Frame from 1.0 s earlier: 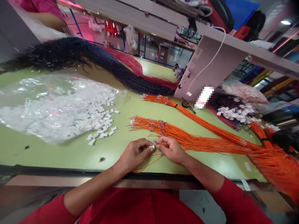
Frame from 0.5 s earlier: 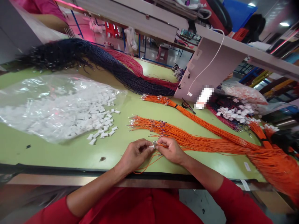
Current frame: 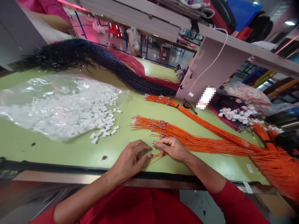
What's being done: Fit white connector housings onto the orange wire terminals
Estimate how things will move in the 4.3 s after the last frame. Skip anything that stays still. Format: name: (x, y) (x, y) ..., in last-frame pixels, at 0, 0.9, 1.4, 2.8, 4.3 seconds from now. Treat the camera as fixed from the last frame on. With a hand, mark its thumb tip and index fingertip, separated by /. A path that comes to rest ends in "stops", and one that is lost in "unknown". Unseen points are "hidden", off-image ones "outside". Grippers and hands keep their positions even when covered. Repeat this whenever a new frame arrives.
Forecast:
white connector housing: hidden hidden (128, 135) (155, 146) (150, 151)
left hand: (150, 154)/(153, 153) (115, 136)/(115, 136) (130, 138)/(132, 135) (158, 143)/(154, 147) (120, 129)/(120, 131)
right hand: (155, 146)/(157, 152) (156, 145)/(161, 150) (156, 145)/(160, 148) (157, 146)/(158, 150) (158, 140)/(157, 145)

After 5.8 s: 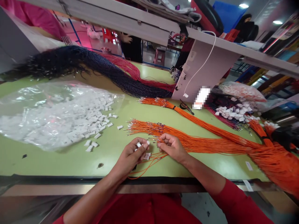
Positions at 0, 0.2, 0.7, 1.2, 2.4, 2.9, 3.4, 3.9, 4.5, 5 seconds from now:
small bunch of orange wires: (162, 142) (162, 142) (163, 142) (162, 147) (160, 143) (161, 143) (161, 143) (161, 146) (160, 150) (162, 145)
handful of white connector housings: (139, 146) (141, 145) (142, 146) (143, 149) (140, 148) (140, 152) (139, 157) (144, 154) (146, 154) (147, 154)
white connector housing: (148, 142) (150, 144) (151, 145) (153, 148) (148, 148) hidden hidden hidden hidden hidden
white connector housing: hidden hidden hidden hidden hidden (146, 146) (148, 145) (150, 148) (153, 151) (152, 147)
left hand: (151, 143)/(147, 146) (153, 143)/(150, 145) (153, 144)/(151, 147) (154, 147)/(152, 150) (150, 146)/(148, 143) (151, 146)/(154, 144) (149, 141)/(147, 149) (151, 144)/(149, 150) (156, 145)/(151, 151) (154, 144)/(152, 149)
right hand: (155, 144)/(159, 143) (155, 145)/(160, 144) (157, 143)/(160, 144) (155, 150)/(158, 150) (155, 146)/(157, 148) (155, 147)/(157, 148) (156, 147)/(159, 149) (155, 149)/(156, 152) (156, 151)/(156, 153) (157, 146)/(160, 149)

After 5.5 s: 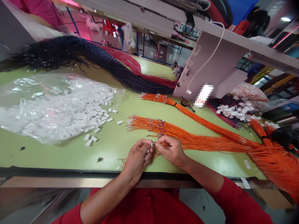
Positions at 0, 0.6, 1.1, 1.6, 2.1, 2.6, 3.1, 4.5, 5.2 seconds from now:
handful of white connector housings: (148, 151) (143, 153) (140, 155) (141, 147) (140, 146) (143, 150) (142, 144) stops
left hand: (156, 141)/(151, 146) (154, 143)/(151, 148) (152, 153)/(154, 154) (156, 144)/(154, 144) (155, 142)/(153, 146) (154, 139)/(153, 143) (154, 142)/(152, 144) (154, 144)/(152, 146) (156, 144)/(153, 146)
right hand: (157, 147)/(158, 149) (153, 144)/(156, 146) (155, 144)/(157, 146) (156, 142)/(157, 145) (156, 143)/(158, 142) (157, 141)/(159, 142) (157, 142)/(157, 143) (156, 146)/(160, 149) (155, 146)/(158, 150)

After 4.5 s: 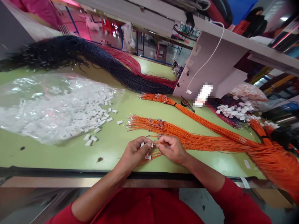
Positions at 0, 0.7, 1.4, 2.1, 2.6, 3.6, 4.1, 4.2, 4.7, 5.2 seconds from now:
handful of white connector housings: (143, 145) (144, 145) (137, 148) (138, 151) (138, 154) hidden hidden hidden hidden (142, 145)
white connector housing: hidden hidden hidden hidden (146, 143) (151, 143) (151, 144) (152, 145) (148, 146) (148, 146)
left hand: (154, 144)/(152, 146) (156, 144)/(153, 146) (142, 143)/(146, 139) (151, 140)/(152, 138) (147, 140)/(153, 139) (153, 141)/(151, 144) (154, 142)/(151, 145) (154, 142)/(152, 146) (147, 150)/(147, 146) (145, 142)/(146, 133)
right hand: (156, 145)/(160, 149) (155, 146)/(158, 150) (155, 142)/(153, 142) (153, 144)/(155, 146) (154, 141)/(156, 144) (156, 143)/(158, 147) (154, 145)/(157, 147) (153, 146)/(156, 148) (154, 142)/(153, 142) (157, 138)/(157, 143)

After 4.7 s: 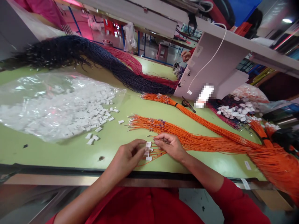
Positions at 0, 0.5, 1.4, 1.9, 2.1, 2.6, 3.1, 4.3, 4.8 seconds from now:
small bunch of orange wires: (161, 141) (162, 140) (161, 139) (161, 140) (161, 140) (161, 142) (160, 145) (160, 154) (160, 154)
white connector housing: hidden hidden hidden (149, 138) (149, 140) (151, 142) (153, 145) (148, 152) (148, 152)
left hand: (148, 149)/(148, 145) (146, 142)/(147, 133) (149, 134)/(148, 141) (151, 139)/(152, 139) (151, 140)/(151, 141) (152, 141)/(150, 146) (155, 145)/(152, 147) (147, 153)/(152, 157) (147, 153)/(151, 157)
right hand: (155, 142)/(154, 141) (158, 138)/(158, 142) (157, 138)/(156, 143) (157, 139)/(157, 144) (156, 140)/(157, 144) (156, 143)/(157, 146) (156, 146)/(156, 150) (155, 137)/(156, 139) (156, 133)/(155, 134)

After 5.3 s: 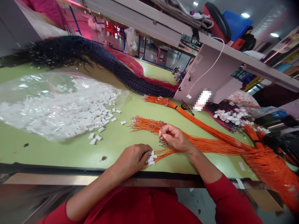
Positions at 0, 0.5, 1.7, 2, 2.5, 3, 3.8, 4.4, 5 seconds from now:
small bunch of orange wires: (164, 135) (162, 139) (163, 140) (163, 139) (163, 140) (163, 142) (162, 145) (162, 142) (161, 142)
white connector housing: hidden hidden hidden (148, 140) (152, 143) (153, 144) (155, 145) (153, 150) (151, 151)
left hand: (150, 151)/(153, 157) (147, 145)/(150, 146) (151, 137)/(149, 135) (154, 142)/(152, 138) (155, 143)/(150, 143) (156, 147)/(151, 146) (155, 147)/(154, 146) (153, 151)/(154, 151) (150, 147)/(152, 135)
right hand: (163, 135)/(164, 136) (157, 138)/(159, 141) (157, 140)/(159, 143) (158, 140)/(160, 142) (157, 141)/(160, 143) (158, 143)/(159, 145) (156, 145)/(158, 148) (156, 143)/(158, 145) (156, 143)/(158, 145)

